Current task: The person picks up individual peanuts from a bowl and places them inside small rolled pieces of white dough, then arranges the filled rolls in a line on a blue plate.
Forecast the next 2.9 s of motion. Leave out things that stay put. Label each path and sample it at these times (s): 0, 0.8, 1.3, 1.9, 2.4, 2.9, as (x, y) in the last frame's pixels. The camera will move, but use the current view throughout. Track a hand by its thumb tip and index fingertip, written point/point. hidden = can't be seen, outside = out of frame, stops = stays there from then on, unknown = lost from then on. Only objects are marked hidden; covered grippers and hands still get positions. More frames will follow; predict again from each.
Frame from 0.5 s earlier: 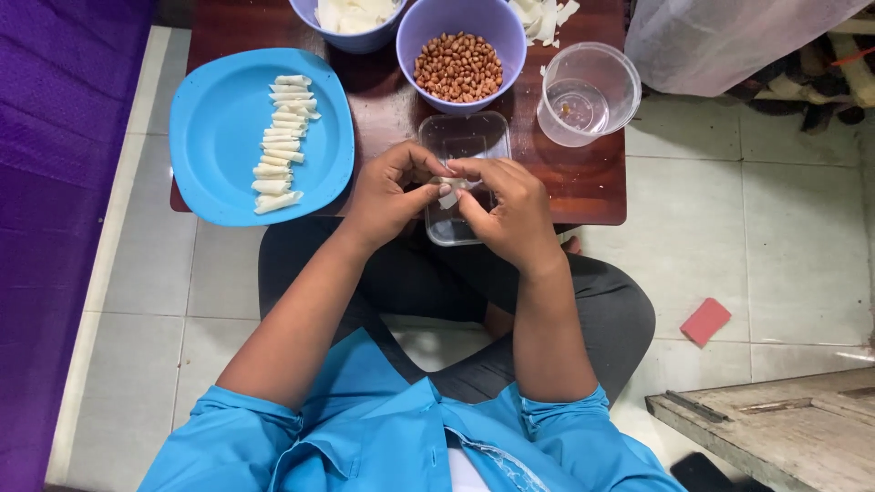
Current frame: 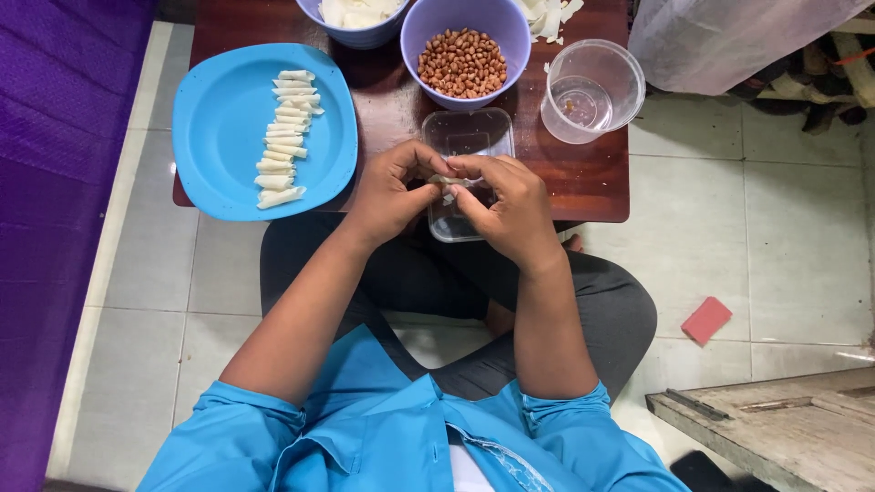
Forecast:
small white dough wrapper: (448, 184) (419, 198) (425, 189) (428, 184) (423, 181) (439, 181)
left hand: (448, 190)/(450, 172) (417, 199)/(421, 184) (427, 193)/(419, 173) (431, 189)/(421, 164) (441, 183)/(429, 164) (436, 189)/(422, 176)
right hand: (449, 189)/(447, 164) (419, 193)/(417, 174) (423, 183)/(419, 171) (429, 182)/(423, 168) (433, 183)/(423, 173) (437, 185)/(431, 170)

